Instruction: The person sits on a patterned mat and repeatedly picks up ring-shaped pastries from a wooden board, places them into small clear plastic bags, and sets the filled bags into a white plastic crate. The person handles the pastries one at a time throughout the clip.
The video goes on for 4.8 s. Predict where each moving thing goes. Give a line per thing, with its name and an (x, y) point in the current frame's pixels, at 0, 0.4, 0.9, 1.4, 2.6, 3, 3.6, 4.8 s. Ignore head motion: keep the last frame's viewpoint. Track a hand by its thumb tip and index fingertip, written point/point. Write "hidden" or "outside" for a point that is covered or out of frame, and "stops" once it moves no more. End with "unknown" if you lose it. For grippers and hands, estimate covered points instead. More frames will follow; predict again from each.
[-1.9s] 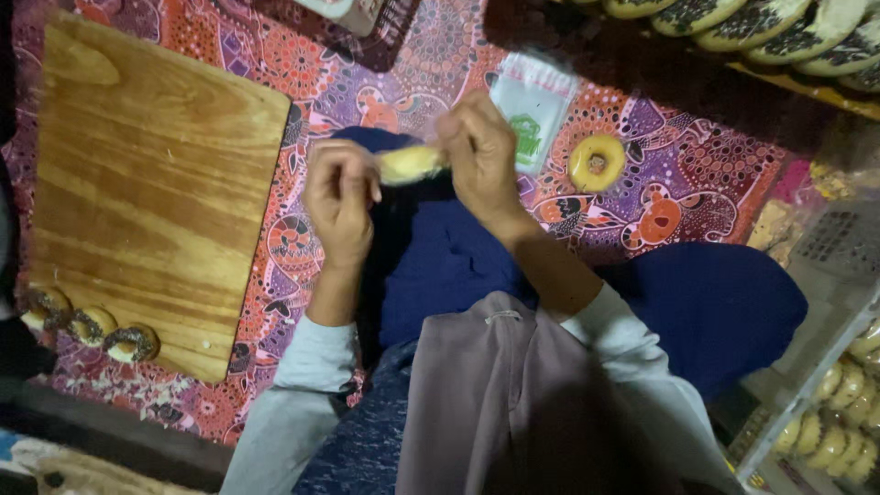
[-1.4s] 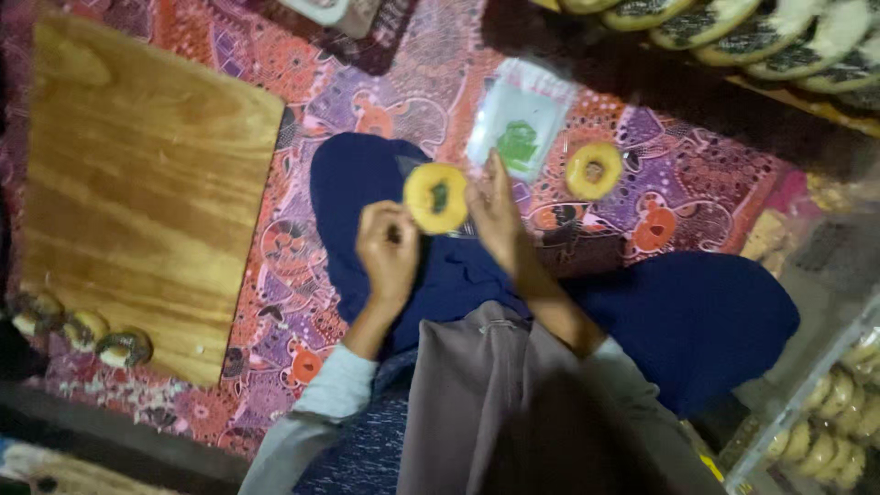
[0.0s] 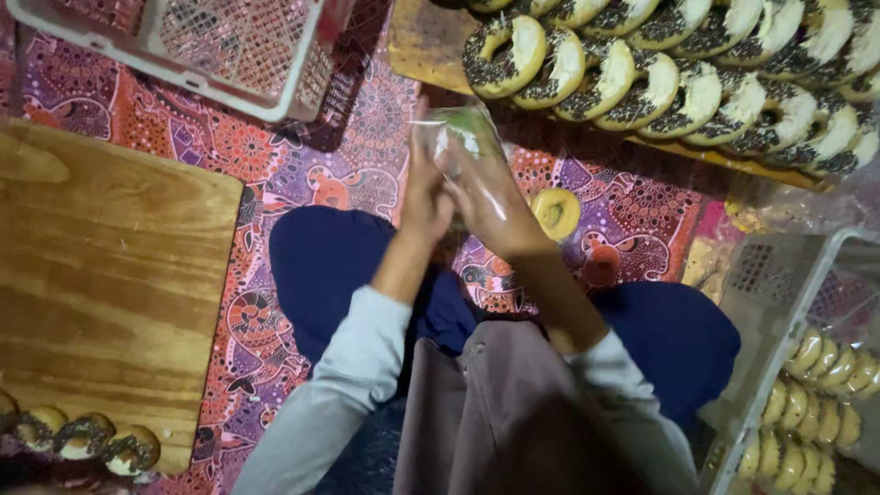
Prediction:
ring pastry with sprinkles: (505, 55) (495, 42) (438, 125) (422, 140) (349, 315) (323, 334) (340, 318) (303, 288)
clear plastic bag with green logo: (461, 148) (391, 98) (422, 112) (432, 138) (344, 295) (333, 313) (347, 310) (318, 268)
left hand: (445, 164)/(424, 119) (351, 76)/(379, 62) (361, 109)/(390, 66) (463, 214)/(454, 184) (343, 295)/(303, 295) (297, 279)/(288, 271) (318, 265)/(318, 254) (313, 321)/(302, 304)
right hand: (456, 186)/(453, 141) (494, 84)/(531, 5) (434, 174)/(474, 102) (438, 176)/(454, 112) (337, 262)/(348, 227) (336, 302)/(342, 261) (323, 270)/(309, 253) (360, 287)/(353, 245)

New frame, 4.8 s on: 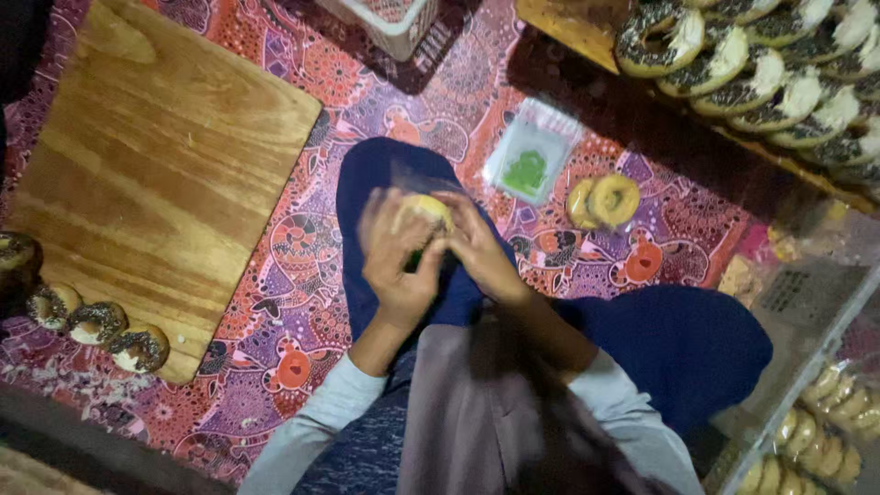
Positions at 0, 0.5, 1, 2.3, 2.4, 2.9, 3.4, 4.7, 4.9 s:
bagged ring pastry: (613, 199) (613, 199) (613, 199) outside hidden hidden hidden hidden hidden
bagged ring pastry: (584, 205) (584, 205) (584, 205) outside hidden hidden hidden hidden hidden
ring pastry with sprinkles: (422, 220) (413, 225) (547, 226) (877, 324) hidden hidden hidden hidden hidden
ring pastry with sprinkles: (659, 39) (659, 39) (659, 39) (659, 39) (659, 39) (659, 39) (659, 39) (662, 42) (654, 58)
clear plastic bag with green logo: (422, 213) (413, 225) (547, 226) (877, 324) hidden hidden hidden hidden hidden
clear plastic bag with green logo: hidden hidden hidden (572, 156) (572, 156) (595, 174) (570, 174) (547, 80) (531, 83)
left hand: (428, 251)/(418, 234) (373, 241)/(376, 249) (516, 238)/(511, 238) (541, 145)/(542, 135) (541, 138)/(541, 131) (619, 168)/(624, 159) (581, 167)/(580, 128) (547, 51)/(544, 44) (513, 46)/(538, 43)
right hand: (443, 245)/(442, 207) (456, 213)/(458, 224) (561, 221)/(565, 211) outside outside (617, 154)/(622, 136) (609, 166)/(600, 160) (641, 92)/(725, 24) (640, 84)/(701, 27)

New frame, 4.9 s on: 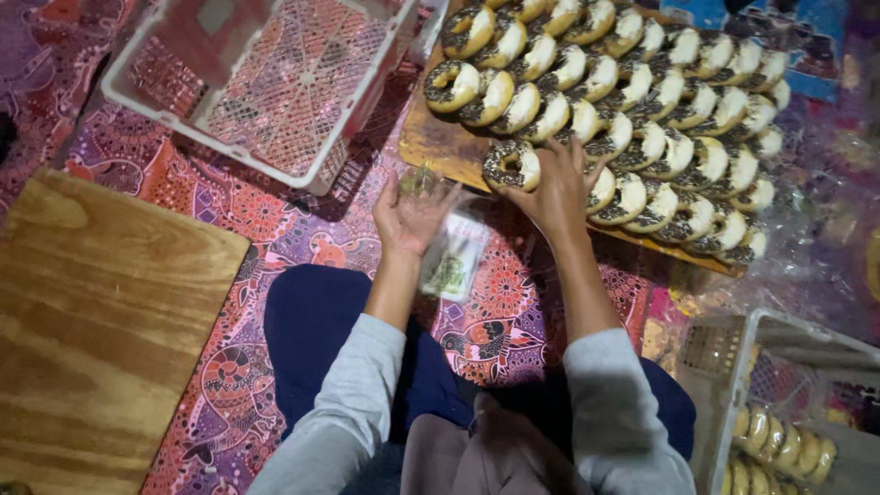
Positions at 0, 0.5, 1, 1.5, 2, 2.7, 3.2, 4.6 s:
ring pastry with sprinkles: (512, 168) (460, 215) (422, 243) (330, 362) (333, 355) (346, 326) (460, 295) (503, 301)
clear plastic bag with green logo: (421, 195) (449, 198) (423, 243) (334, 348) (343, 340) (349, 325) (461, 294) (503, 301)
left hand: (393, 174)/(412, 169) (428, 199)/(453, 178) (455, 325)/(443, 282) (301, 333)/(303, 329) (311, 338)/(318, 329) (312, 334)/(321, 342) (438, 283)/(431, 280) (458, 247)/(459, 239)
right hand: (501, 191)/(532, 147) (444, 233)/(480, 187) (431, 264)/(439, 218) (332, 346)/(337, 341) (407, 285)/(399, 271) (387, 301)/(389, 309) (471, 288)/(468, 280) (489, 272)/(501, 231)

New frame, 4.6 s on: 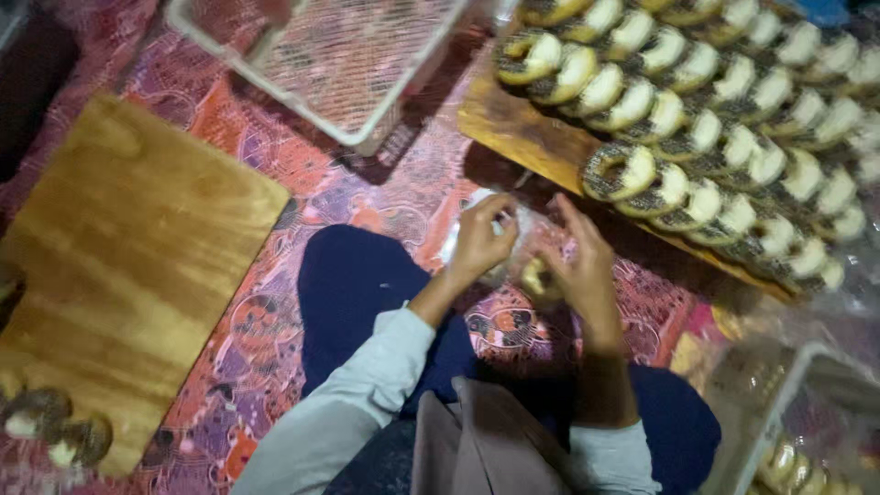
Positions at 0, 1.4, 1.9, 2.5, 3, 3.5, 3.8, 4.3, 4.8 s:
ring pastry with sprinkles: (619, 172) (618, 162) (540, 191) (515, 207) (353, 316) (353, 303) (363, 297) (377, 276) (544, 269)
clear plastic bag with green logo: (506, 234) (553, 139) (596, 155) (529, 208) (333, 308) (339, 295) (357, 292) (376, 275) (543, 267)
left hand: (509, 218)/(512, 210) (466, 134)/(496, 139) (476, 172)/(527, 152) (516, 291)/(516, 255) (350, 278)/(355, 271) (354, 282)/(362, 272) (333, 276)/(333, 257) (349, 289)/(346, 303) (497, 245)/(499, 230)
right hand: (541, 245)/(562, 203) (590, 195)/(648, 141) (508, 224)/(559, 183) (513, 237)/(539, 190) (375, 296)/(374, 289) (439, 261)/(435, 247) (405, 299)/(395, 284) (415, 274)/(422, 287) (560, 275)/(567, 263)

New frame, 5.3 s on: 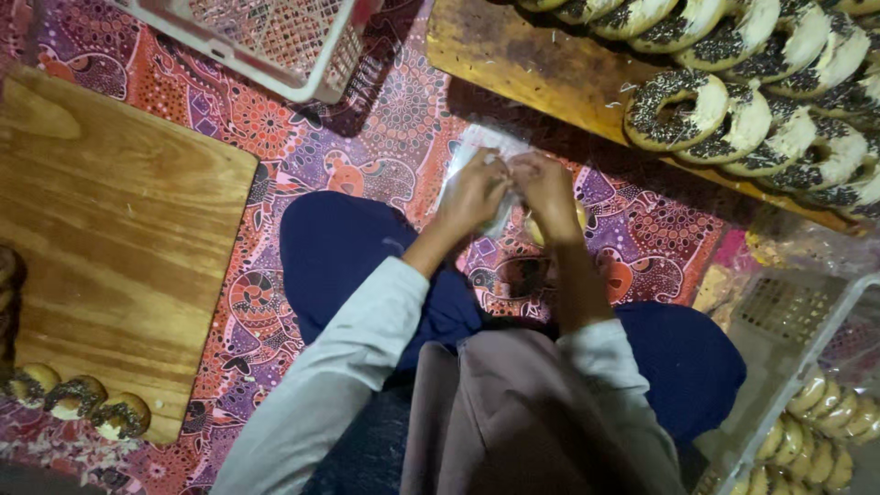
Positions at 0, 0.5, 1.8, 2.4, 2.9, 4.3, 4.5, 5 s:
ring pastry with sprinkles: (677, 110) (677, 110) (500, 131) (546, 119) (490, 113) (332, 302) (336, 297) (367, 302)
clear plastic bag with green logo: (495, 176) (508, 146) (392, 42) (425, 83) (485, 105) (324, 307) (329, 288) (362, 301)
left hand: (505, 184)/(502, 174) (501, 171)/(511, 155) (338, 31)/outside (372, 64)/(415, 31) (439, 90)/(479, 61) (302, 274)/(310, 264) (285, 285)/(293, 270) (287, 272)/(330, 264)
right hand: (509, 169)/(519, 154) (505, 151)/(503, 114) (480, 170)/(523, 99) (525, 157)/(573, 112) (470, 151)/(536, 88) (302, 287)/(276, 268) (391, 203)/(398, 193) (381, 272)/(363, 268)

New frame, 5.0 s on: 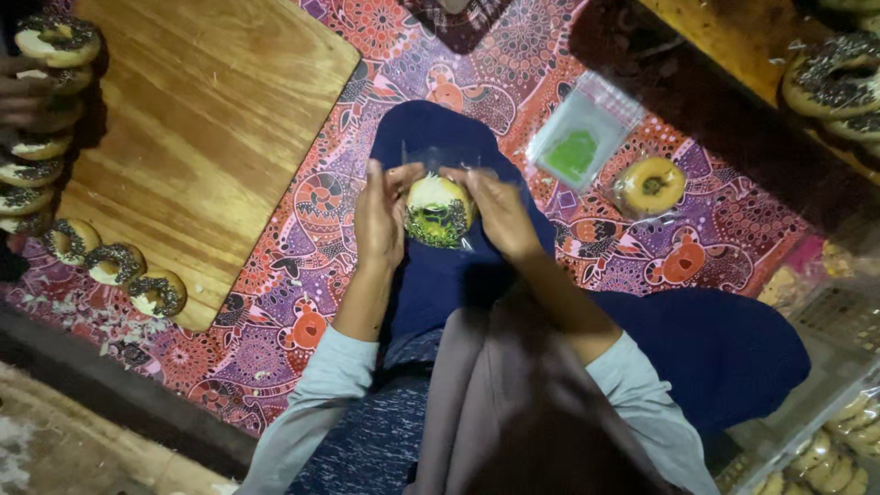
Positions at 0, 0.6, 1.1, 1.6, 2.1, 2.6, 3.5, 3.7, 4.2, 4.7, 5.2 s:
ring pastry with sprinkles: hidden hidden hidden (650, 189) (766, 185) hidden hidden hidden hidden hidden hidden
ring pastry with sprinkles: (652, 186) (652, 186) (651, 180) (650, 175) (766, 196) hidden hidden hidden hidden hidden hidden
ring pastry with sprinkles: (439, 210) (448, 172) (655, 170) (625, 155) (726, 204) hidden hidden hidden hidden hidden hidden
ring pastry with sprinkles: (836, 76) (836, 76) (836, 76) (836, 76) (836, 76) (836, 76) (836, 76) (836, 76) (836, 76) (832, 50) (707, 57)
clear plastic bag with green logo: hidden hidden hidden (650, 189) (766, 185) hidden hidden hidden hidden hidden hidden
clear plastic bag with green logo: (649, 188) (649, 188) (653, 182) (658, 175) (785, 200) hidden hidden hidden hidden hidden hidden
clear plastic bag with green logo: (439, 206) (449, 171) (655, 170) (625, 155) (726, 204) hidden hidden hidden hidden hidden hidden
clear plastic bag with green logo: hidden hidden hidden hidden hidden (607, 108) (614, 102) (621, 108) (702, 63) (626, 24) (682, 28)
left hand: (371, 158)/(413, 160) (417, 189)/(416, 206) (658, 165)/(625, 147) (626, 140)/(636, 141) (767, 219)/(776, 145) (629, 88)/(620, 78) (630, 120)/(634, 50) (623, 69)/(630, 28) (716, 41)/(722, 21) outside (662, 8)/(711, 7)
right hand: (467, 178)/(447, 172) (487, 183)/(493, 177) (691, 175)/(694, 171) (725, 180)/(693, 184) (716, 219)/(759, 186) (800, 375)/(837, 389) (641, 125)/(643, 111) (683, 124)/(706, 98) (703, 115)/(715, 72) (792, 83)/outside (693, 102)/(801, 36)

